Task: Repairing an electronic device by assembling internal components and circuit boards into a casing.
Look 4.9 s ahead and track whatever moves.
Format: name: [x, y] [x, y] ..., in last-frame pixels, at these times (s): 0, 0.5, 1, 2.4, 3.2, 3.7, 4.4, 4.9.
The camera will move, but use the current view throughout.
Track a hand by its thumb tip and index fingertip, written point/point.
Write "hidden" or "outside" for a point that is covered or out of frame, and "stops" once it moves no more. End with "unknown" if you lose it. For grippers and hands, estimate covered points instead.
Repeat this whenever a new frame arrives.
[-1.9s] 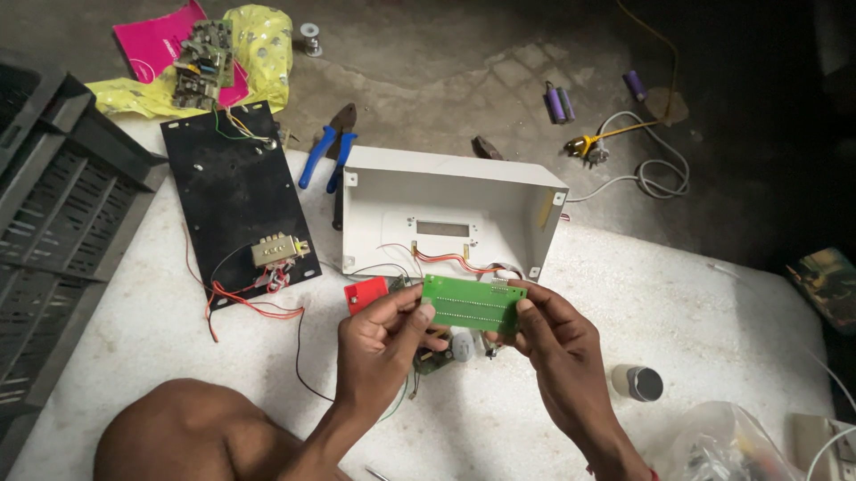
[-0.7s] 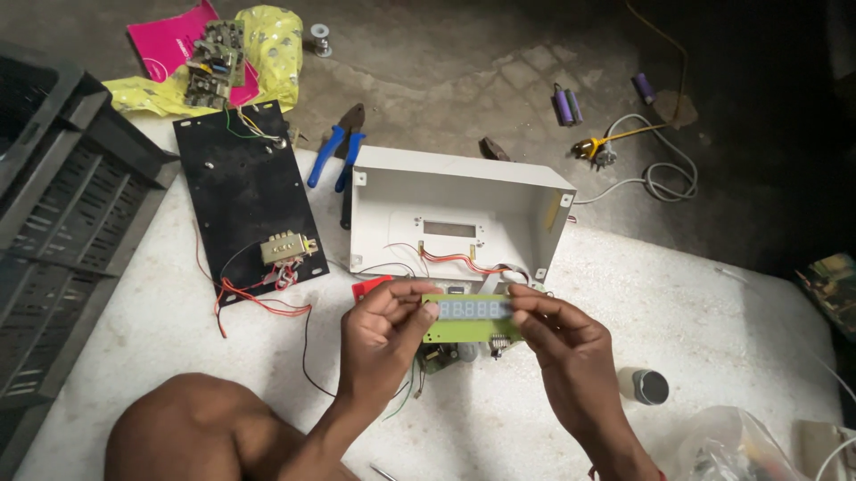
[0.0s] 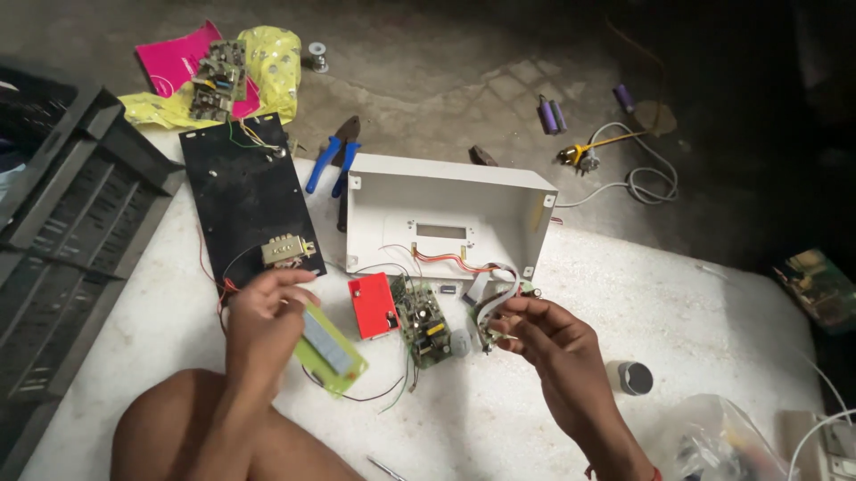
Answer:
green digit display board: [325, 350] [321, 341] [317, 333] stops
red battery: [373, 305] [373, 305] [397, 372] [387, 387] stops
circuit board with yellow capacitor: [423, 322] [423, 322] [423, 322] [442, 360] [441, 367] [445, 372] [451, 375] [443, 372]
circuit board with black capacitors: [495, 317] [495, 317] [495, 317] [495, 317] [500, 317] [509, 322] [513, 393] [516, 386]
grey ribbon cable with wires: [492, 282] [492, 282] [492, 282] [492, 282] [492, 282] [492, 293] [478, 331] [478, 321]
left hand: [300, 301]/[313, 279] [387, 343]/[365, 263] [404, 408]/[394, 328] [424, 332]/[384, 351] [431, 346]/[436, 357] [428, 331]/[442, 324] [433, 344]/[435, 330] [425, 335]/[428, 314]
right hand: [516, 322]/[507, 307] [550, 315]/[532, 307] [543, 317]/[525, 311] [530, 320]/[511, 319] [517, 322]/[525, 296] [495, 325]/[523, 313] [515, 374]/[515, 374] [457, 356]/[465, 312]

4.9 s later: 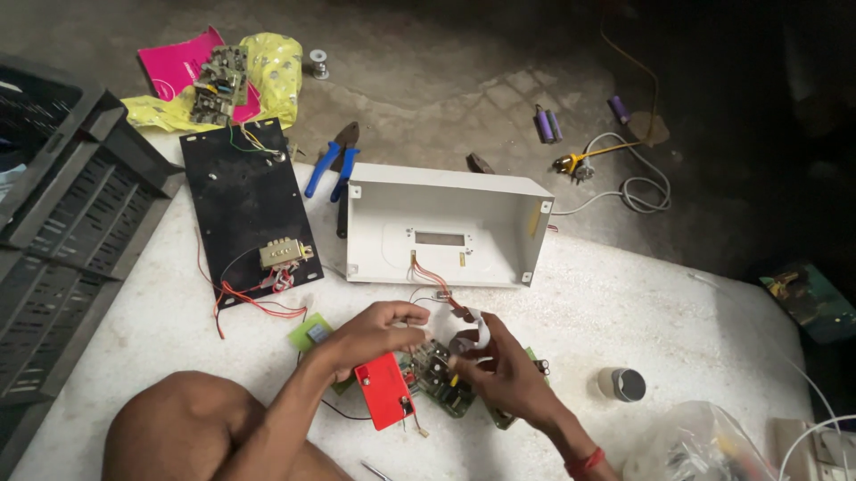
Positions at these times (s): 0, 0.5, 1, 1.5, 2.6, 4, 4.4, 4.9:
black metal base plate: [251, 211] [251, 211] [251, 211] [251, 211] [246, 200] [410, 289] [522, 284] [541, 284]
white device casing: [447, 226] [447, 226] [447, 226] [447, 226] [447, 226] [447, 226] [447, 226] [406, 201]
grey ribbon cable with wires: [476, 326] [496, 319] [476, 222] [476, 222] [476, 222] [476, 222] hidden hidden
grey power cord: [643, 191] [643, 191] [643, 191] [643, 191] [643, 191] [643, 191] [462, 311] [484, 365]
left hand: [423, 339]/[426, 318] [348, 282]/[360, 268] [311, 280]/[295, 249] [254, 263]/[239, 246] [228, 205]/[231, 216] [443, 328]/[430, 367] [385, 249]/[387, 272] [357, 264]/[382, 252]
right hand: [455, 361]/[462, 317] [498, 357]/[501, 372] [553, 288]/[543, 274] [586, 312]/[565, 306] [563, 322]/[548, 326] [479, 397]/[487, 369] [560, 359]/[568, 350] [601, 345]/[606, 343]

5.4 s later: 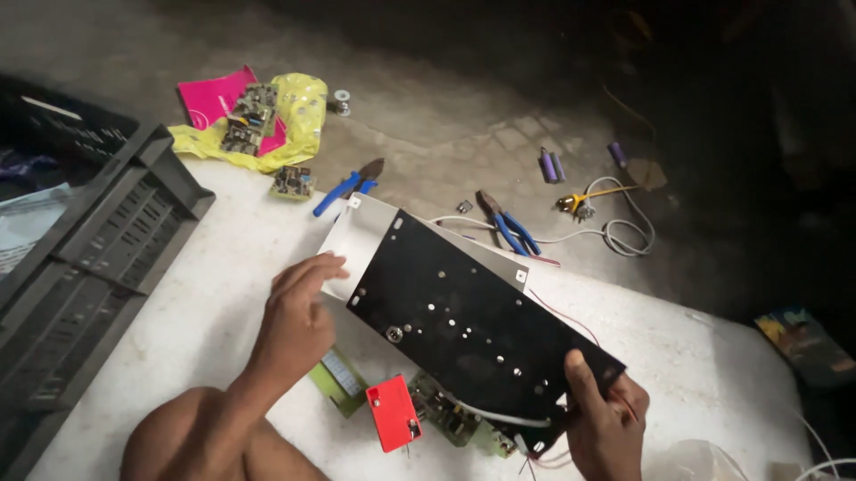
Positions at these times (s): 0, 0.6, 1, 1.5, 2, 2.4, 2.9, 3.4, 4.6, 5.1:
black metal base plate: [481, 330] [434, 307] [424, 300] [396, 281] [407, 298] [399, 296] [402, 310] [395, 306] [423, 289] [417, 292]
white device casing: [368, 243] [428, 229] stops
left hand: [325, 305]/[348, 271] [339, 247]/[333, 281] [319, 241]/[331, 267] [278, 228]/[303, 225] [291, 236]/[319, 241] [279, 232]/[309, 236] [281, 237]/[311, 244] [277, 238]/[309, 245] [339, 232]/[332, 229] [334, 237]/[327, 224]
right hand: [572, 354]/[556, 357] [567, 330]/[556, 354] [555, 332]/[549, 314] [538, 342]/[551, 288] [557, 315]/[554, 304] [596, 301]/[597, 288] [631, 307]/[636, 293] [528, 329]/[517, 309] [504, 323]/[518, 306] [502, 327]/[515, 301]

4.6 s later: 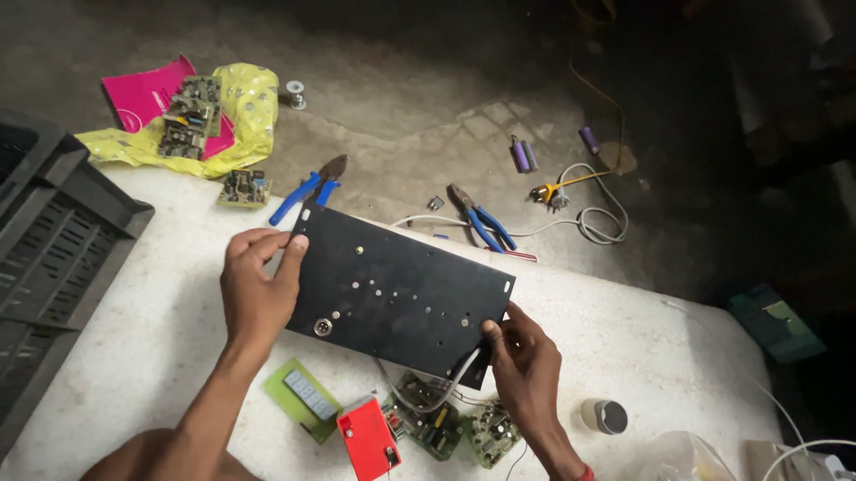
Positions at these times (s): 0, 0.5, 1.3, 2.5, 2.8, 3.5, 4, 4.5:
black metal base plate: [397, 297] [391, 300] [392, 306] [397, 303] [409, 309] stops
white device casing: [398, 235] [398, 235] [398, 235] [391, 372] [402, 373] stops
left hand: [299, 241]/[291, 236] [293, 246]/[285, 231] [293, 257]/[287, 236] [304, 283]/[292, 245] [324, 305]/[300, 248] [313, 282]/[307, 240] [316, 286]/[307, 240] [320, 285]/[304, 238]
right hand: [487, 325]/[500, 304] [485, 330]/[497, 301] [479, 338]/[502, 303] [505, 314]/[480, 311] [509, 312]/[496, 291] [507, 320]/[502, 297] stops

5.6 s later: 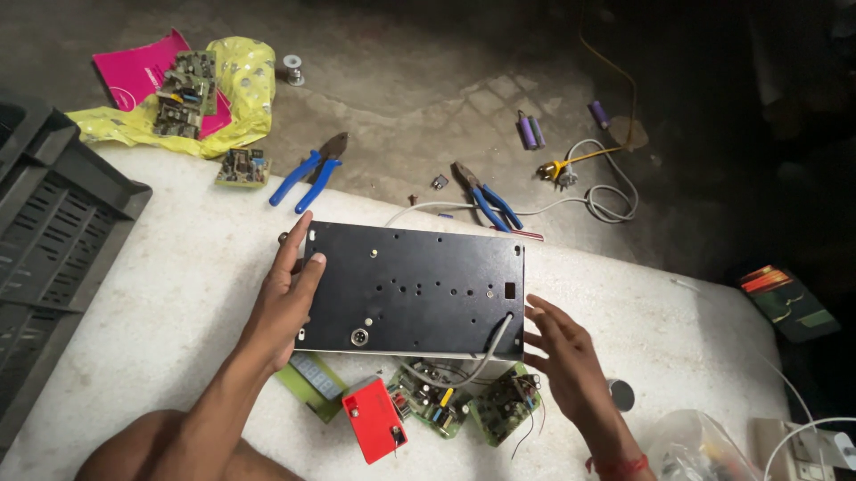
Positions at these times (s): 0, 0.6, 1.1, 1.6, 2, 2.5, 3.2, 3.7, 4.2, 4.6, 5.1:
right hand: [539, 315]/[531, 299] [571, 310]/[547, 312] [538, 325]/[534, 342] [473, 375]/[467, 386] [475, 352]/[459, 364] [471, 358]/[468, 380] [535, 337]/[525, 339] [498, 381]/[520, 336] [504, 371]/[518, 336] [508, 381]/[509, 341] [501, 376]/[508, 353]

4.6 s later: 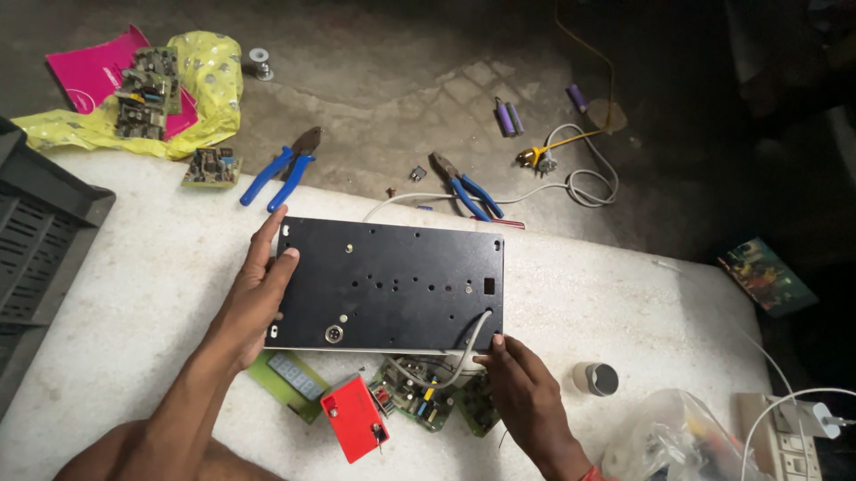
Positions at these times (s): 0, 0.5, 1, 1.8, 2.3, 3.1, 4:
white device casing: [384, 351] [382, 353] [306, 349] [297, 346] [293, 342] [389, 350] [387, 356]
left hand: [293, 255]/[283, 210] [302, 255]/[281, 208] [452, 371]/[467, 231] [473, 365]/[487, 240] [465, 359]/[491, 248] [275, 277]/[271, 257] [282, 287]/[280, 248]
right hand: [493, 369]/[492, 329] [486, 365]/[492, 341] [485, 359]/[498, 340] [488, 362]/[507, 308] [487, 360]/[504, 313] [485, 358]/[500, 313] [490, 322]/[489, 288]

